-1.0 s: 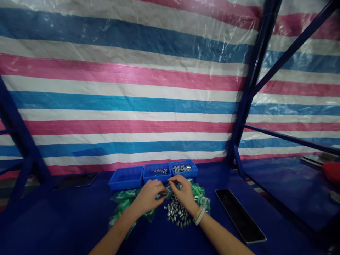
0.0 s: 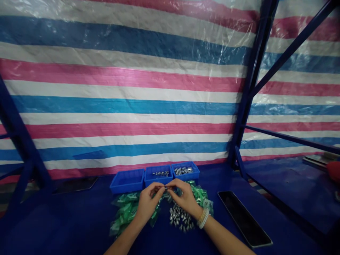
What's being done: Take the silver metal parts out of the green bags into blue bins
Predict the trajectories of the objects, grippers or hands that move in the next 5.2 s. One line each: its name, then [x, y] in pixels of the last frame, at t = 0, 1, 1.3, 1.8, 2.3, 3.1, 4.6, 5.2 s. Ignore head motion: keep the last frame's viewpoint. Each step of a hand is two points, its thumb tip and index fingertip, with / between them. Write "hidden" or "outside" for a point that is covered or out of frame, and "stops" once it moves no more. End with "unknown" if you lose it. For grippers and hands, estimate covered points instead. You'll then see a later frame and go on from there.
small silver metal part: [165, 187] [167, 189] [162, 175] hidden hidden hidden hidden hidden
left hand: [165, 189]/[165, 188] [166, 191]/[166, 191] [162, 175]/[162, 175] [167, 203]/[171, 203] [164, 196]/[165, 196] [168, 193]/[166, 186] [172, 213]/[174, 215] [164, 187]/[164, 189]
right hand: [168, 190]/[165, 188] [167, 188]/[167, 199] [172, 181]/[167, 186] [179, 174]/[173, 182] [177, 178]/[172, 185] [170, 189]/[167, 191] [176, 180]/[173, 180] [168, 193]/[167, 185]

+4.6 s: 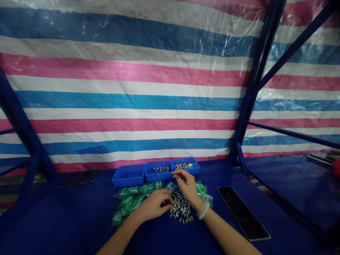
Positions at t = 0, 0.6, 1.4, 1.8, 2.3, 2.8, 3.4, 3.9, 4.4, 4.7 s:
small silver metal part: hidden hidden hidden hidden hidden hidden [166, 182] [168, 183] [162, 170] hidden
left hand: [171, 206]/[174, 208] [163, 181]/[163, 183] [169, 187]/[166, 183] [166, 187]/[166, 184] [161, 178]/[166, 173] [167, 203]/[173, 203] [166, 184]/[165, 182] [169, 186]/[167, 184] [162, 170]/[163, 168] [165, 185]/[171, 182]
right hand: [176, 175]/[172, 175] [168, 187]/[166, 180] [169, 182]/[169, 184] [170, 180]/[165, 191] [179, 170]/[171, 179] [179, 170]/[174, 177] [169, 183]/[166, 184] [169, 180]/[169, 184] [173, 178]/[169, 178] [176, 174]/[172, 177]

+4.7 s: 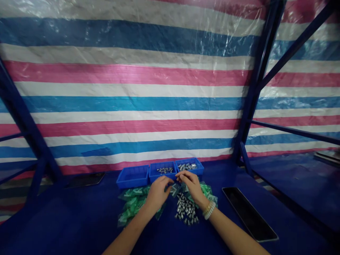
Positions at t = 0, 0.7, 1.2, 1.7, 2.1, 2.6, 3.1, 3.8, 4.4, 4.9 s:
pile of silver metal parts: [186, 210] [186, 210] [186, 210] [186, 210] [186, 210] [186, 210] [186, 210] [186, 210] [183, 204] [175, 209]
left hand: [170, 185]/[175, 182] [176, 207]/[178, 209] [171, 183]/[169, 182] [172, 185]/[169, 179] [173, 185]/[169, 180] [174, 185]/[173, 184] [172, 182]/[172, 182] [181, 199]/[185, 195] [189, 222]/[191, 219] [176, 199]/[179, 197]
right hand: [180, 175]/[176, 177] [180, 176]/[176, 178] [173, 185]/[170, 181] [171, 185]/[169, 184] [173, 184]/[170, 185] [174, 182]/[174, 183] [172, 182]/[171, 186] [182, 171]/[179, 175] [186, 168]/[182, 172] [181, 189]/[181, 190]

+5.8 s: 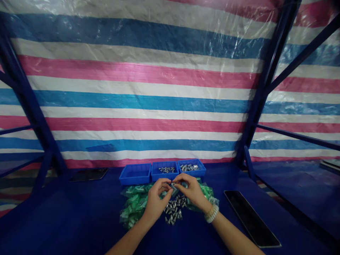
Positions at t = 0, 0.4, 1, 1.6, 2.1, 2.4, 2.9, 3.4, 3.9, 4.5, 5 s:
small silver metal part: hidden hidden hidden hidden hidden [172, 182] [174, 183] [171, 174] hidden hidden hidden
small silver metal part: hidden hidden hidden hidden hidden hidden hidden hidden hidden [173, 191] [172, 181]
left hand: [171, 189]/[171, 183] [171, 188]/[170, 186] [171, 188]/[171, 186] [170, 182]/[175, 181] [170, 194]/[172, 194] [171, 183]/[171, 182] [176, 187]/[174, 185] [169, 175]/[170, 175] [170, 197]/[171, 199] [171, 194]/[175, 194] [172, 182]/[171, 179]
right hand: [174, 184]/[173, 184] [174, 185]/[172, 185] [171, 189]/[168, 192] [183, 174]/[180, 174] [184, 175]/[179, 175] [176, 185]/[172, 180] [176, 182]/[177, 185] [176, 185]/[171, 185] [179, 180]/[174, 181] [179, 180]/[175, 181] [176, 183]/[174, 181]

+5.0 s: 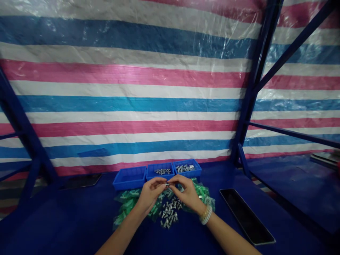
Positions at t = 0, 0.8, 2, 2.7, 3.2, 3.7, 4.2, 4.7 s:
left hand: [166, 185]/[165, 182] [168, 187]/[169, 184] [163, 213]/[163, 215] [165, 191]/[162, 190] [170, 187]/[167, 185] [161, 170]/[164, 161] [162, 208]/[166, 207] [166, 189]/[167, 186]
right hand: [170, 186]/[168, 184] [170, 190]/[167, 193] [176, 181]/[172, 184] [167, 190]/[165, 189] [170, 184]/[170, 188] [174, 181]/[170, 181] [175, 180]/[171, 181] [168, 188]/[165, 184]

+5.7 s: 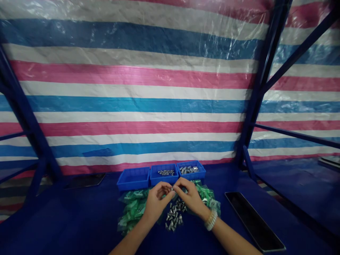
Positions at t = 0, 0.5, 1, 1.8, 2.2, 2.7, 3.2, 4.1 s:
small silver metal part: [173, 189] [172, 171] hidden hidden hidden hidden hidden hidden
left hand: [174, 191]/[172, 189] [171, 172]/[172, 167] [171, 207]/[175, 205] [175, 196]/[170, 190] [175, 193]/[173, 190] [172, 185]/[173, 184] [173, 196]/[175, 199] [173, 204]/[173, 207]
right hand: [174, 186]/[176, 192] [178, 190]/[172, 190] [181, 185]/[175, 187] [174, 190]/[173, 191] [174, 188]/[175, 192] [174, 187]/[171, 195] [180, 178]/[177, 179] [179, 179]/[177, 180]

